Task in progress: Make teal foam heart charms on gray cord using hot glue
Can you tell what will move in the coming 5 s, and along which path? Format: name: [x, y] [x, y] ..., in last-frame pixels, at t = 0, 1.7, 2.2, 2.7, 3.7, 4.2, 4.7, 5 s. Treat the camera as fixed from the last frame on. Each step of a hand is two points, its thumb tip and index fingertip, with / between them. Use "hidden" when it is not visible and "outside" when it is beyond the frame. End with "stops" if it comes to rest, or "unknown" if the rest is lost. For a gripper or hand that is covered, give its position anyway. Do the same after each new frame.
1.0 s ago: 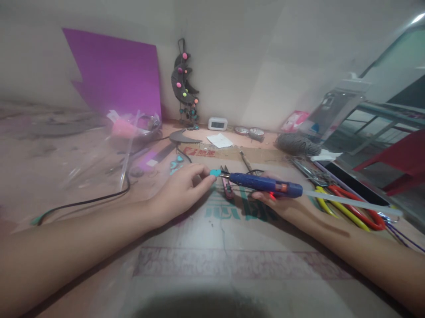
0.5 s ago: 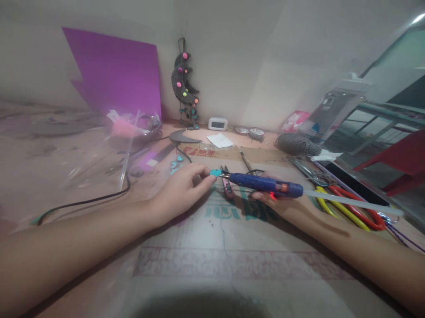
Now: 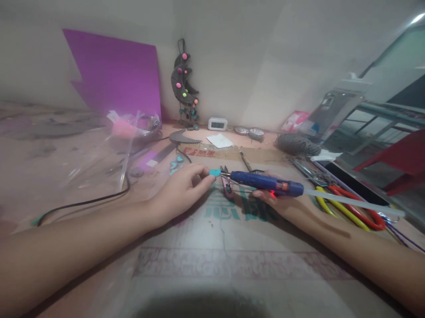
blue hot glue gun: [268, 184] [272, 182] [275, 133] [243, 132] [247, 134] stops
teal foam heart: [215, 173] [216, 176] [218, 175] [216, 173] [218, 183] [220, 186] [222, 191] [223, 194]
length of gray cord: hidden hidden [269, 194] [269, 194] [230, 195] stops
left hand: [212, 177]/[205, 186] [214, 179]/[207, 188] [216, 178]/[209, 187] [215, 175]/[212, 184] [214, 184]/[210, 193] [216, 187]/[212, 197] [219, 191]/[212, 202] [220, 194]/[213, 204]
right hand: [249, 191]/[252, 187] [252, 187]/[261, 188] [263, 138]/[262, 141] [242, 140]/[246, 138] [234, 184]/[232, 187] [233, 185]/[232, 189] [232, 185]/[230, 187] [232, 187]/[228, 188]

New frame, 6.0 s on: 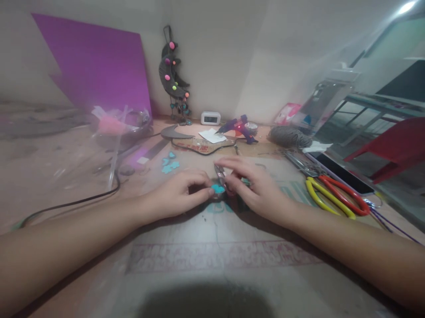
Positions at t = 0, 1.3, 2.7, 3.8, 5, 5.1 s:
teal foam heart: [218, 189] [214, 179] [215, 189] [215, 189] [215, 184] [215, 183]
length of gray cord: [224, 190] [220, 190] [219, 197] stops
left hand: [216, 190]/[209, 200] [213, 183]/[209, 198] [209, 180]/[217, 168] [211, 185]/[206, 193] stops
right hand: [229, 175]/[217, 169] [220, 186]/[216, 185] [217, 190]/[217, 191] [218, 189]/[219, 191] [220, 184]/[220, 185] [217, 188]/[218, 185]

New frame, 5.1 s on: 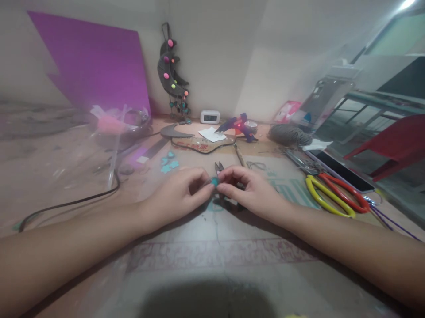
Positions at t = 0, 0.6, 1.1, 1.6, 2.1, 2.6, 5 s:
length of gray cord: [220, 193] [221, 194] [221, 194] [221, 195] [221, 195] [220, 192] [242, 234]
right hand: [217, 186]/[218, 184] [219, 187]/[221, 187] [219, 183]/[219, 184] [219, 181]/[219, 183] [223, 174]/[220, 185] [220, 180]/[221, 185] unknown

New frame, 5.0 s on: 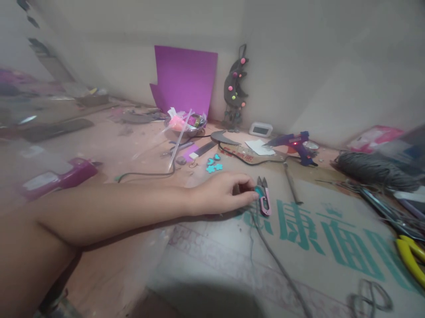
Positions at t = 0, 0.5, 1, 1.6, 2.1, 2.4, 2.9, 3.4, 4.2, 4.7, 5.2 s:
teal foam heart: [258, 192] [260, 191] [257, 187] [259, 191] [260, 187] [258, 184] [254, 179] [253, 177] [257, 185] [255, 188] [255, 184]
length of gray cord: [282, 268] [284, 269] [298, 292] [306, 301] [310, 303] [308, 301] [312, 301] [311, 300] [311, 291] stops
left hand: [258, 196]/[250, 200] [258, 195]/[251, 199] [259, 192]/[252, 198] [259, 194]/[252, 200] [258, 190]/[254, 194] [257, 186]/[249, 192] [251, 180]/[248, 183] [250, 174]/[246, 179] [253, 183]/[250, 186] stops

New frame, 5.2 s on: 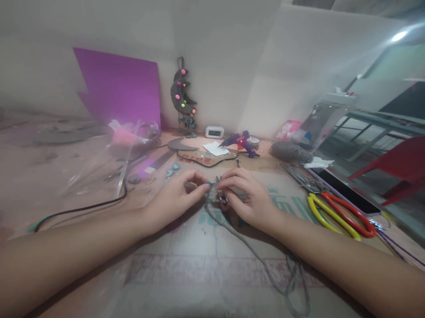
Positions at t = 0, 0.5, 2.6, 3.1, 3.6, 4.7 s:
length of gray cord: [262, 260] [253, 245] [241, 194] [237, 210] [248, 200] [213, 205]
right hand: [227, 189]/[218, 191] [277, 144]/[272, 160] [328, 147]/[314, 147] [332, 150]/[325, 152] [289, 148]/[281, 150] [213, 221]/[214, 223]

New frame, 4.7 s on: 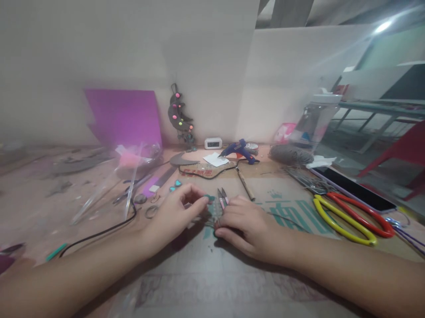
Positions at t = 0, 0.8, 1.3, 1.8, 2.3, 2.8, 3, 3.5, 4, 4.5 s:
blue hot glue gun: [238, 148] [238, 148] [240, 145] [259, 174] [257, 198] [255, 201] [255, 203] stops
length of gray cord: [215, 218] [221, 226] stops
right hand: [216, 235]/[219, 237] [248, 158]/[249, 148] [239, 152]/[241, 153] [250, 183]/[250, 183] [244, 203]/[248, 202] [243, 205]/[252, 206] stops

